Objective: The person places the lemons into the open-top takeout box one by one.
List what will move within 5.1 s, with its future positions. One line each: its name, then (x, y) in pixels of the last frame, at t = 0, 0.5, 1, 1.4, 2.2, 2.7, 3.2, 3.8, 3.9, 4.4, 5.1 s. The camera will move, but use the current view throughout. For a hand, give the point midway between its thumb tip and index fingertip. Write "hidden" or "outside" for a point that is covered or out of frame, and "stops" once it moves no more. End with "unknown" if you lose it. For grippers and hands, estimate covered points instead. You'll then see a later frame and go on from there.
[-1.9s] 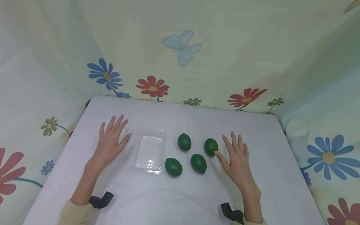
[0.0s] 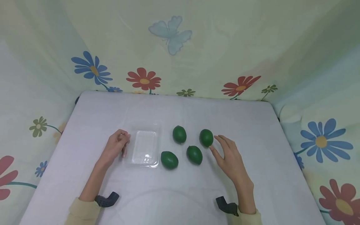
green lemon: (195, 155) (195, 155) (195, 155) (195, 155) (194, 154) (194, 155) (194, 155) (189, 152) (187, 152) (164, 151) (146, 151)
right hand: (221, 143) (216, 148) (208, 152) (202, 153) (200, 152) (199, 152) (199, 152) (194, 151) (191, 151) (168, 150) (150, 150)

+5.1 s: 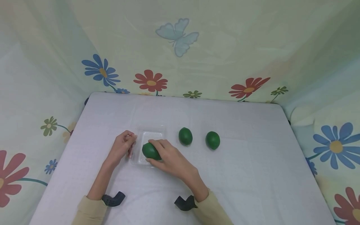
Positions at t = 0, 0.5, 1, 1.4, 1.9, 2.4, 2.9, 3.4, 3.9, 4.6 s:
green lemon: (152, 152) (145, 151) (145, 154) stops
right hand: (156, 151) (151, 150) (150, 154) (149, 155) (153, 155) (170, 158) (194, 157) (214, 150) (218, 142) (216, 139)

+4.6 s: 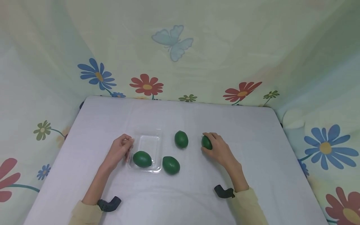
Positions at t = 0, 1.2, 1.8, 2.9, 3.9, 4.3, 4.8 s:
green lemon: (208, 142) (206, 143) (197, 141) (161, 138) (144, 143) stops
right hand: (211, 141) (208, 142) (199, 141) (162, 139) (146, 142) stops

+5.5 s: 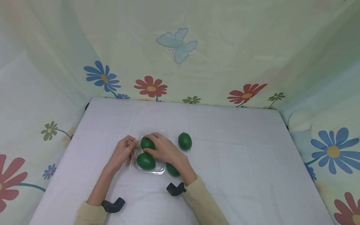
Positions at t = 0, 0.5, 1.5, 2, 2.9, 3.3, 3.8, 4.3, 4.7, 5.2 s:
green lemon: (185, 141) (185, 141) (185, 141) (184, 141) (183, 140) (184, 141) (182, 142) (169, 141) (158, 139) (156, 136)
right hand: (152, 144) (159, 146) (185, 141) (186, 143) (187, 142) (187, 142) (185, 143) (172, 143) (162, 143) (159, 141)

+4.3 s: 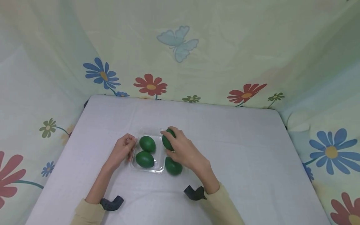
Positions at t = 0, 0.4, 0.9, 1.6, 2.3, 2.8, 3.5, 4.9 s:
green lemon: (169, 139) (157, 138) stops
right hand: (172, 142) (161, 142) (159, 139) (160, 139) (167, 140) (179, 148) (181, 163) (180, 165)

